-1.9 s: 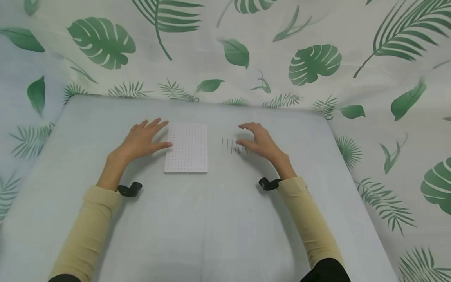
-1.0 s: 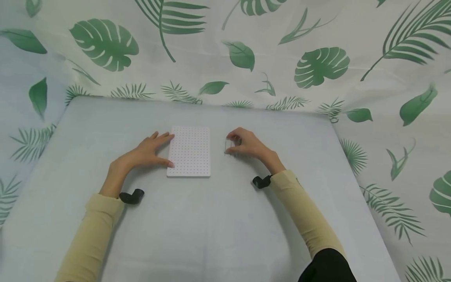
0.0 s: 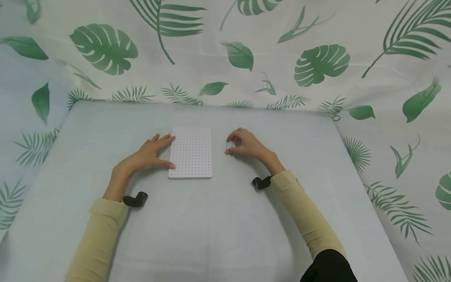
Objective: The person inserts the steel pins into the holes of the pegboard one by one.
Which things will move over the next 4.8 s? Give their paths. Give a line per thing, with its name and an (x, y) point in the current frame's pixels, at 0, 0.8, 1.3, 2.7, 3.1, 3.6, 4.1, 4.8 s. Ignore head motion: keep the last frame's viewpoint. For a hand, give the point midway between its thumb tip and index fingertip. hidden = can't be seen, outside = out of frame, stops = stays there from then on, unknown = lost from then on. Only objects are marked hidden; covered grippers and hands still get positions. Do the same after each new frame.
thin steel pin: (226, 147) (224, 142) (221, 140) (207, 134) (201, 131) (196, 132) stops
right hand: (235, 147) (232, 139) (230, 137) (215, 130) (210, 130) (206, 129) stops

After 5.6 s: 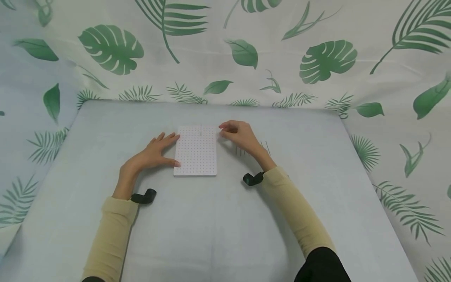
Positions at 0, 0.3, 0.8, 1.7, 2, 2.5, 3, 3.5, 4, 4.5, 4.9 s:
thin steel pin: (236, 150) (236, 150) (236, 150) (237, 146) (237, 145) (234, 141) (228, 137) (222, 133) (218, 130) (211, 129) (206, 129)
right hand: (228, 131) (235, 133) (243, 139) (245, 147) (245, 145) (244, 138) (237, 134) (230, 132) (226, 127) (219, 126) (215, 125)

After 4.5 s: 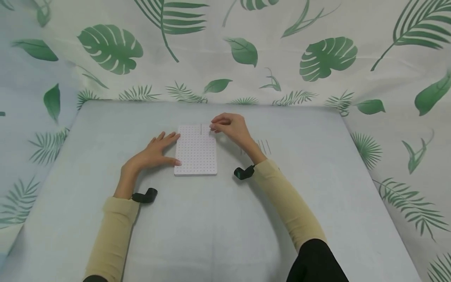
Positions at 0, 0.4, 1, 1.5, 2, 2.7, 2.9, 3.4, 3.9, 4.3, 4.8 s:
right hand: (219, 125) (215, 124) (214, 127) (212, 128) (212, 128) (217, 130) (219, 131) (227, 134) (235, 138) (242, 139) (249, 141)

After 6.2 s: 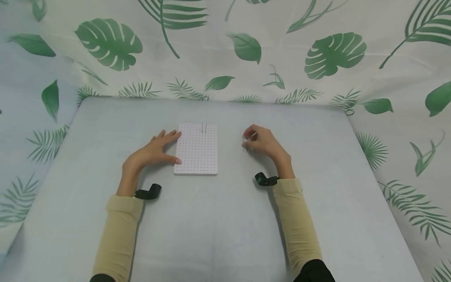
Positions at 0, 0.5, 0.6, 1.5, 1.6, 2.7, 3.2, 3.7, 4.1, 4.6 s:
thin steel pin: (243, 141) (240, 138) (240, 137) (234, 137) (232, 137) (217, 131) (211, 130) (207, 129) stops
right hand: (252, 141) (251, 136) (250, 136) (242, 135) (241, 135) (226, 129) (221, 127) (217, 127) (214, 126) (213, 127)

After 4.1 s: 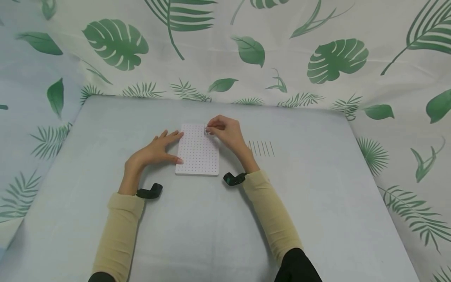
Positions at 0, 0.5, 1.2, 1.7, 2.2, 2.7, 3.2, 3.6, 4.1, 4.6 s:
right hand: (216, 128) (215, 129) (214, 131) (213, 131) (216, 132) (228, 135) (241, 136) (246, 140) (254, 141) (257, 142)

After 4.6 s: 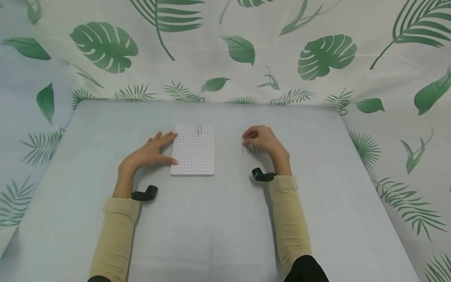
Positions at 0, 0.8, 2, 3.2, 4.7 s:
thin steel pin: (243, 147) (244, 144) (241, 135) (216, 130) (201, 131)
right hand: (251, 140) (251, 146) (250, 133) (225, 127) (211, 128)

